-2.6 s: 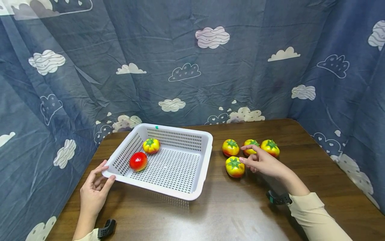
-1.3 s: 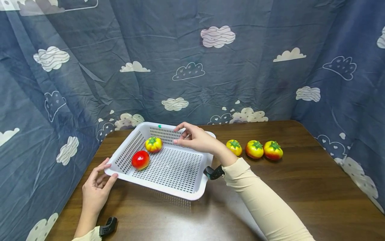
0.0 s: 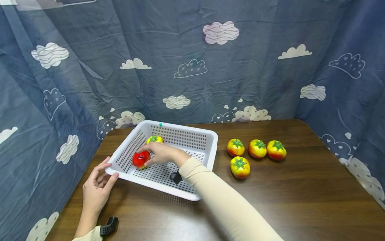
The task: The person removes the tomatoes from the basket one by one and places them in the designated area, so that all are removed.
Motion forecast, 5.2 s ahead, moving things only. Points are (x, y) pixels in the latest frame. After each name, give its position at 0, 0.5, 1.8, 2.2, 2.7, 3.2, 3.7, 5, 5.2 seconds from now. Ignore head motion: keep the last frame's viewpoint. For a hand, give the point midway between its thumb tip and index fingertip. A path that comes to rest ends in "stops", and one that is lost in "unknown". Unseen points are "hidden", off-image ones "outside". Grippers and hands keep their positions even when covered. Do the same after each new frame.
red and yellow tomato: (141, 159) (141, 160) (141, 159) (141, 159) (141, 159) (143, 161) (146, 163) (163, 152) (165, 151)
right hand: (148, 158) (145, 162) (148, 162) (148, 162) (148, 162) (150, 163) (153, 163) (168, 151) (168, 148)

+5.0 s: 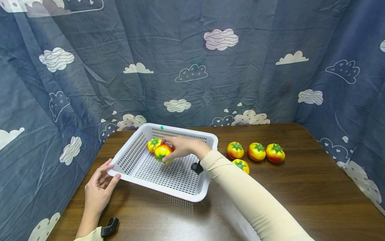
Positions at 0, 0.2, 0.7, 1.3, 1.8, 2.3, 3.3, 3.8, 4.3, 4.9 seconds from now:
red and yellow tomato: (164, 154) (166, 153) (171, 148) (177, 146) (187, 145) (203, 144) (234, 152) (244, 156) (252, 157) (257, 161)
right hand: (168, 153) (169, 150) (173, 144) (181, 141) (192, 140) (208, 139) (239, 146) (249, 150) (257, 152) (263, 154)

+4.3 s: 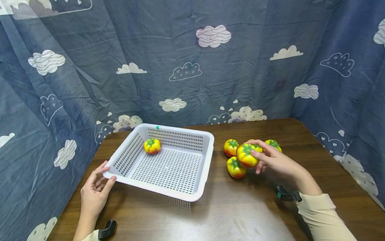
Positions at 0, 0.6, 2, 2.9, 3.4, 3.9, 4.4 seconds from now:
red and yellow tomato: (248, 155) (253, 158) (259, 166) stops
right hand: (253, 149) (259, 151) (263, 158) (263, 161) (264, 161) (266, 162) (271, 160)

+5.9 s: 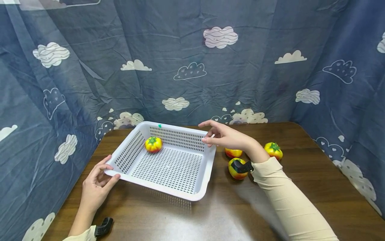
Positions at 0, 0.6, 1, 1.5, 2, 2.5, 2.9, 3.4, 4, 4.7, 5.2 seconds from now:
red and yellow tomato: (153, 145) (153, 145) (153, 145) (153, 145) (154, 145) (152, 146) (151, 146) (148, 152) (143, 155) (143, 157) (145, 154)
right hand: (207, 134) (177, 136) (168, 141) (165, 145) (164, 145) (163, 147) (158, 146) (156, 151) (151, 153) (149, 156) (152, 152)

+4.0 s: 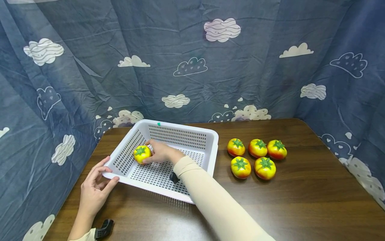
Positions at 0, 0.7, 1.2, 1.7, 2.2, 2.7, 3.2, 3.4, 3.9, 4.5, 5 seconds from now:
red and yellow tomato: (143, 155) (142, 157) (145, 153) (151, 149) (161, 145) (170, 143) (182, 142) (185, 144) (196, 146) (215, 147) (232, 148)
right hand: (151, 152) (149, 155) (152, 152) (159, 148) (169, 144) (179, 142) (191, 141) (195, 143) (206, 145) (223, 146) (241, 148)

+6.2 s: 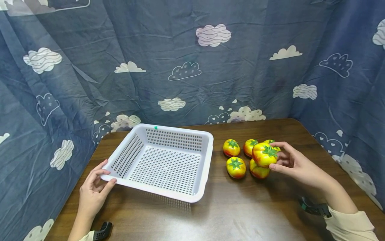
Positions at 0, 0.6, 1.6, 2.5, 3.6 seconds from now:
red and yellow tomato: (265, 155) (278, 160) (284, 165) (282, 168) (280, 169)
right hand: (274, 156) (287, 161) (293, 164) (292, 167) (288, 167)

